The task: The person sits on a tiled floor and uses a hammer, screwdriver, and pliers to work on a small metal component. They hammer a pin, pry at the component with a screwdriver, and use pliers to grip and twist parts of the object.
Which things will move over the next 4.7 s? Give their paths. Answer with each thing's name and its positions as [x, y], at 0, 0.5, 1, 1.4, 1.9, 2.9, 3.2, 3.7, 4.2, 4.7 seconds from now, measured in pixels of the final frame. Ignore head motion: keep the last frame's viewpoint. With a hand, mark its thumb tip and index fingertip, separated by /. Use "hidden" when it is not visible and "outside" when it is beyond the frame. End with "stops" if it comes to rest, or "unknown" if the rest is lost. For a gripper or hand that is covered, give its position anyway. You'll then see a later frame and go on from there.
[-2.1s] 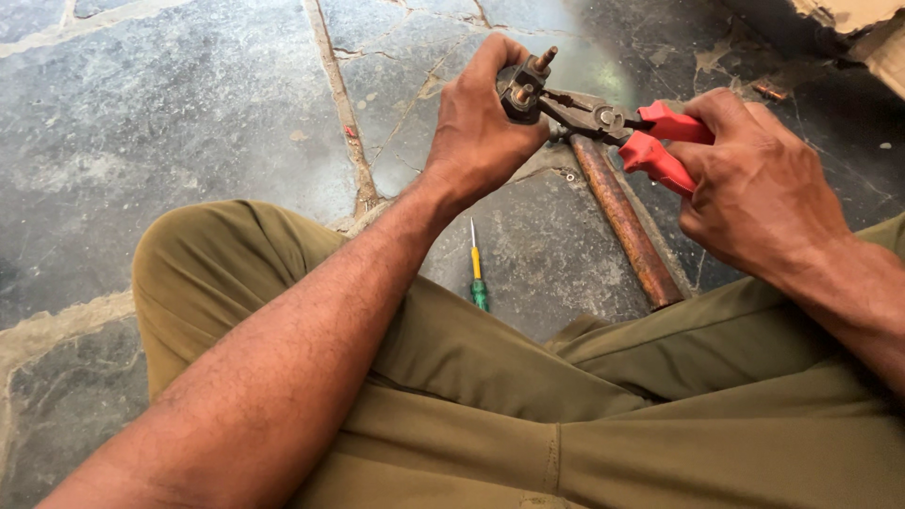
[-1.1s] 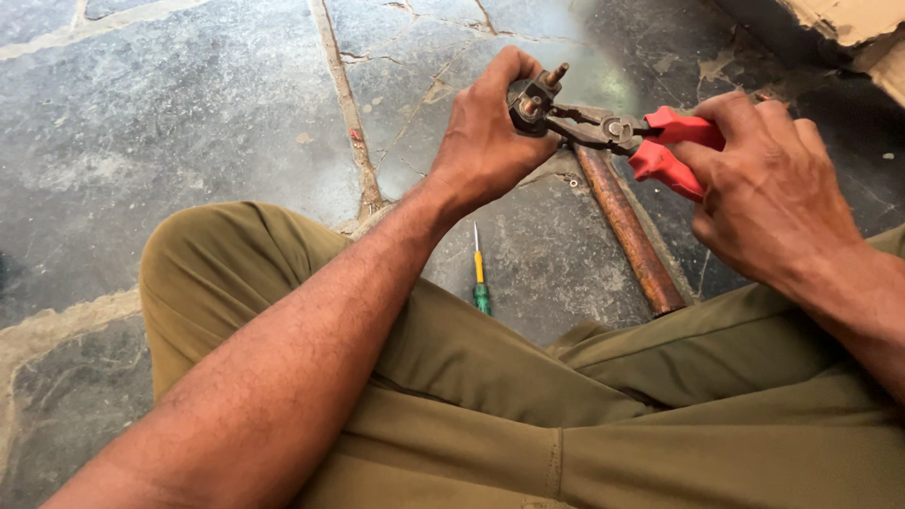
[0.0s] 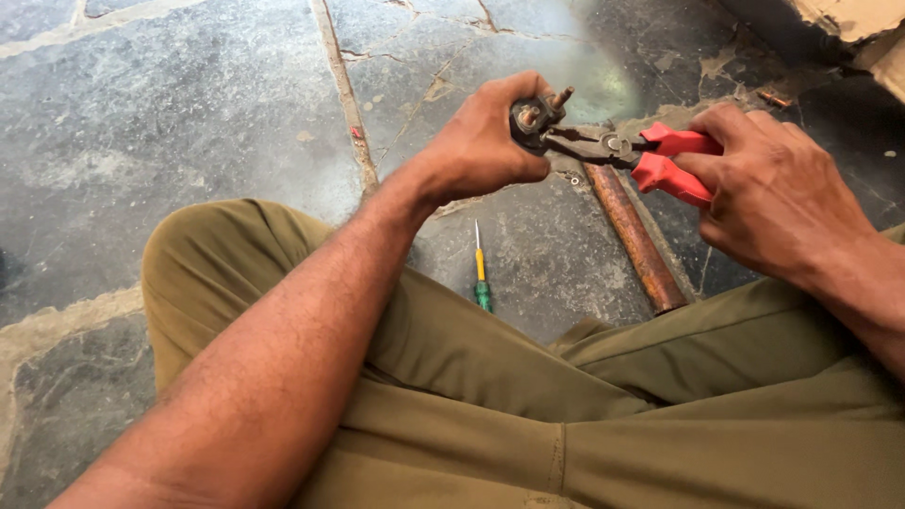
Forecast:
metal cylindrical solenoid with terminals: [532, 122] [531, 108] [533, 111] [523, 91] [526, 102] [529, 104] [527, 97] [532, 107] [533, 110] [523, 103]
left hand: [538, 165]/[543, 123] [548, 139]/[536, 91] [545, 154]/[544, 104] [556, 118]/[528, 70] [544, 133]/[530, 82] [549, 140]/[538, 88] [540, 116]/[531, 76] [543, 129]/[534, 84] [554, 145]/[540, 96] [570, 130]/[546, 96]
right hand: [694, 188]/[669, 167] [677, 188]/[650, 146] [688, 168]/[670, 151] [681, 197]/[653, 138] [696, 185]/[668, 147] [687, 188]/[655, 152] [676, 197]/[653, 143] [686, 196]/[661, 154] [688, 199]/[649, 156] [651, 192]/[655, 151]

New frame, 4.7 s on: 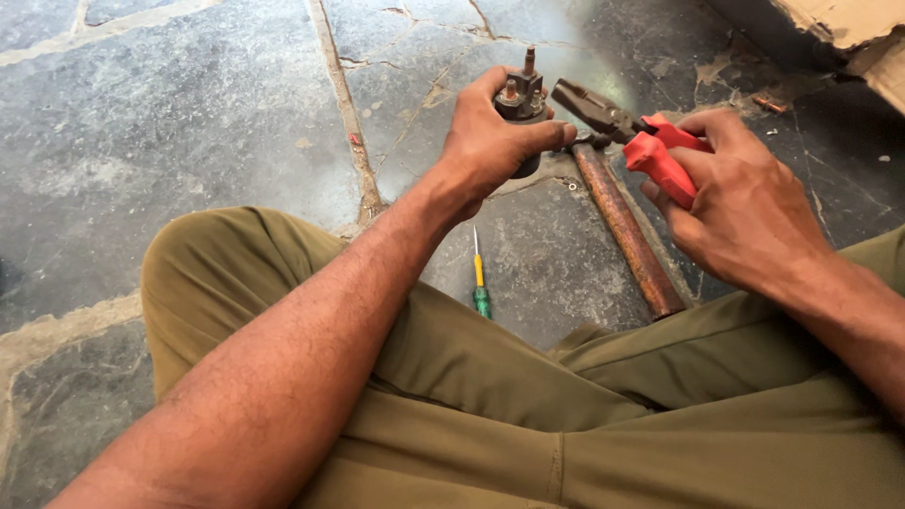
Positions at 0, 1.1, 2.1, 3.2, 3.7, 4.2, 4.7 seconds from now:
metal cylindrical solenoid with terminals: [522, 107] [533, 133] [532, 120] [525, 105] [528, 107] [536, 154] [534, 117]
red-handled pliers: [642, 141] [649, 160] [646, 157] [643, 146] [643, 149] [651, 168] [646, 152]
left hand: [568, 134]/[544, 100] [558, 187]/[564, 145] [549, 162]/[552, 115] [552, 134]/[539, 86] [545, 134]/[534, 83] [542, 207]/[553, 171] [561, 157]/[549, 102]
right hand: [649, 195]/[653, 155] [683, 192]/[663, 160] [692, 197]/[653, 169] [678, 192]/[644, 153] [690, 193]/[661, 161] [699, 190]/[667, 166] [686, 195]/[648, 153]

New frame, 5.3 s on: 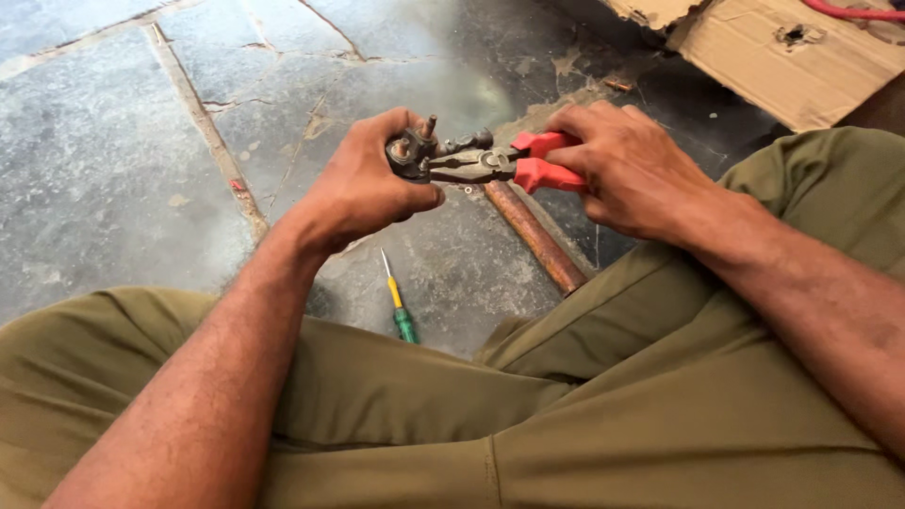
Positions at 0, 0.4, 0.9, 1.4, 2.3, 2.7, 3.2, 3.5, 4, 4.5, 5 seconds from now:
metal cylindrical solenoid with terminals: [407, 153] [399, 159] [434, 199] [435, 230] [425, 205] [398, 162] [382, 185] [409, 200] [413, 236] [415, 263] [354, 102]
red-handled pliers: [523, 160] [523, 227] [481, 274] [481, 274] [481, 274] [474, 275] [467, 266] [490, 209] [492, 202] [491, 194] [515, 133]
left hand: [438, 192]/[430, 154] [440, 179]/[416, 149] [460, 226]/[456, 213] [461, 243]/[458, 236] [457, 230]/[453, 206] [443, 179]/[419, 150] [414, 158]/[399, 165] [443, 204]/[426, 185] [437, 168]/[424, 203] [432, 257]/[417, 260] [329, 92]/[375, 95]
right hand: [584, 185]/[549, 171] [552, 257]/[535, 229] [457, 169]/[456, 149] [476, 209]/[458, 178] [487, 234]/[500, 180] [535, 305]/[517, 255] [470, 280]/[508, 293] [495, 212]/[496, 226] [500, 205]/[493, 218] [499, 206]/[502, 203] [520, 154]/[518, 144]

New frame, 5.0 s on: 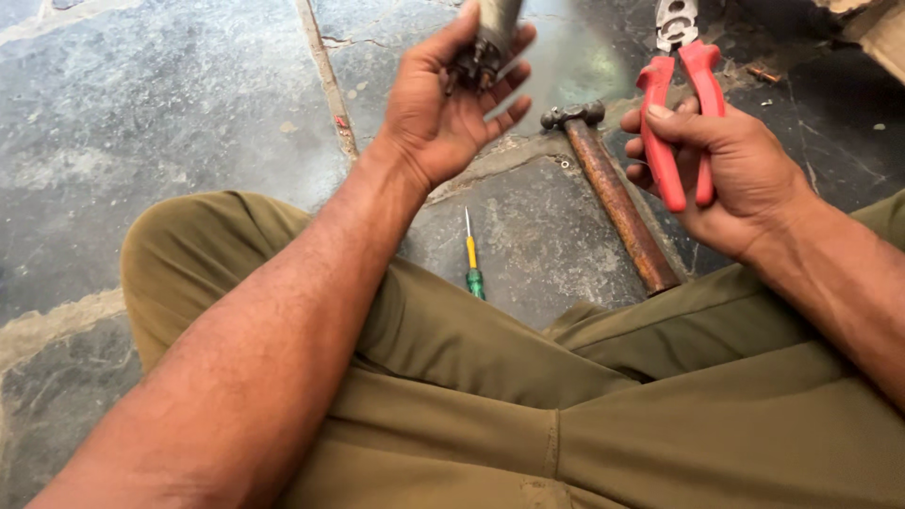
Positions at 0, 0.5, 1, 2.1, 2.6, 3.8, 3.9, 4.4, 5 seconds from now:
metal cylindrical solenoid with terminals: [489, 34] [448, 64] [477, 61] [487, 63] [484, 62] [494, 68] stops
red-handled pliers: [680, 82] [626, 111] [553, 182] [551, 185] [558, 182] [573, 182] [568, 183] [569, 175] [560, 181]
left hand: [469, 19]/[511, 29] outside/[457, 31] outside/[497, 38] [475, 1]/[509, 48] outside/[500, 48] [470, 9]/[514, 66] [467, 7]/[512, 66] [458, 10]/[509, 61] [453, 7]/[513, 60]
right hand: [661, 114]/[660, 102] [644, 140]/[620, 123] [593, 198]/[536, 195] [578, 202]/[527, 210] [596, 179]/[541, 203] [568, 206]/[542, 203] [566, 209]/[537, 202] [601, 185]/[543, 190] [595, 182]/[544, 206]

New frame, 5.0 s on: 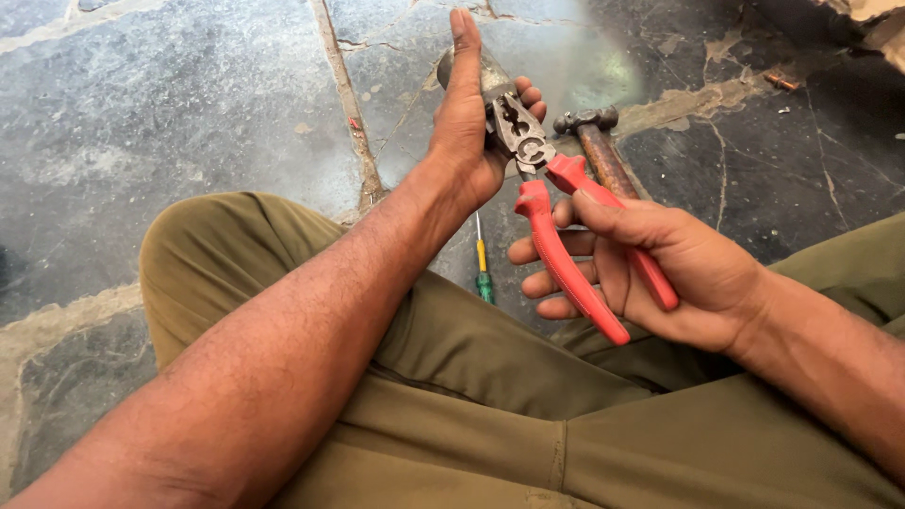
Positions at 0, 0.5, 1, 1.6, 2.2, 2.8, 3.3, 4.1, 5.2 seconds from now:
left hand: [453, 25]/[512, 74] [459, 37]/[511, 82] [429, 50]/[491, 71] [425, 54]/[503, 77] [422, 59]/[512, 86] [424, 60]/[503, 82] [425, 60]/[511, 88] [418, 59]/[507, 83] [422, 59]/[514, 88]
right hand: [591, 194]/[542, 217] [588, 197]/[533, 203] [590, 193]/[540, 227] [597, 187]/[537, 215] [596, 187]/[574, 220] [591, 195]/[554, 233] [574, 200]/[539, 214] [600, 180]/[552, 220] [602, 182]/[563, 218]

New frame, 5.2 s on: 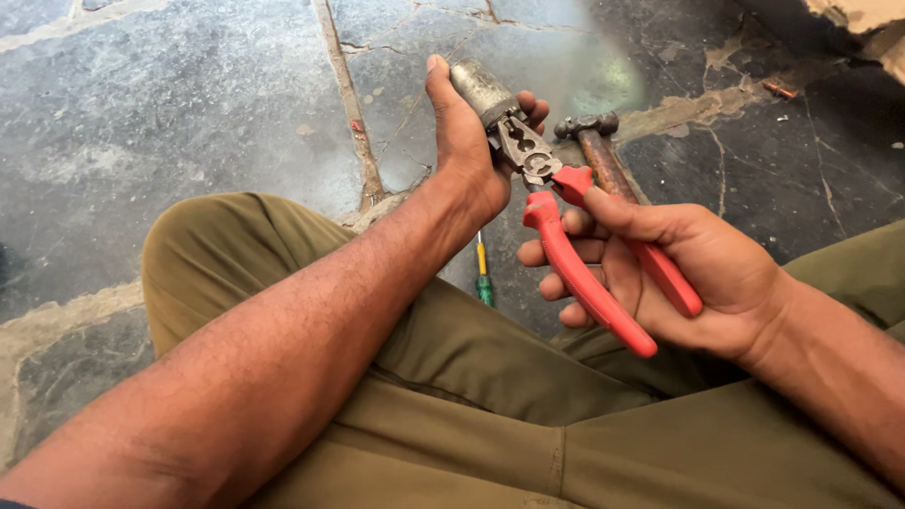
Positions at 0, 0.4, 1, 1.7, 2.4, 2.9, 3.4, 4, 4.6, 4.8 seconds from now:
right hand: [602, 187]/[562, 224] [598, 191]/[571, 228] [600, 191]/[561, 231] [600, 194]/[566, 241] [581, 216]/[551, 228] [597, 194]/[562, 230] [567, 229]/[548, 232] [599, 188]/[561, 221] stops

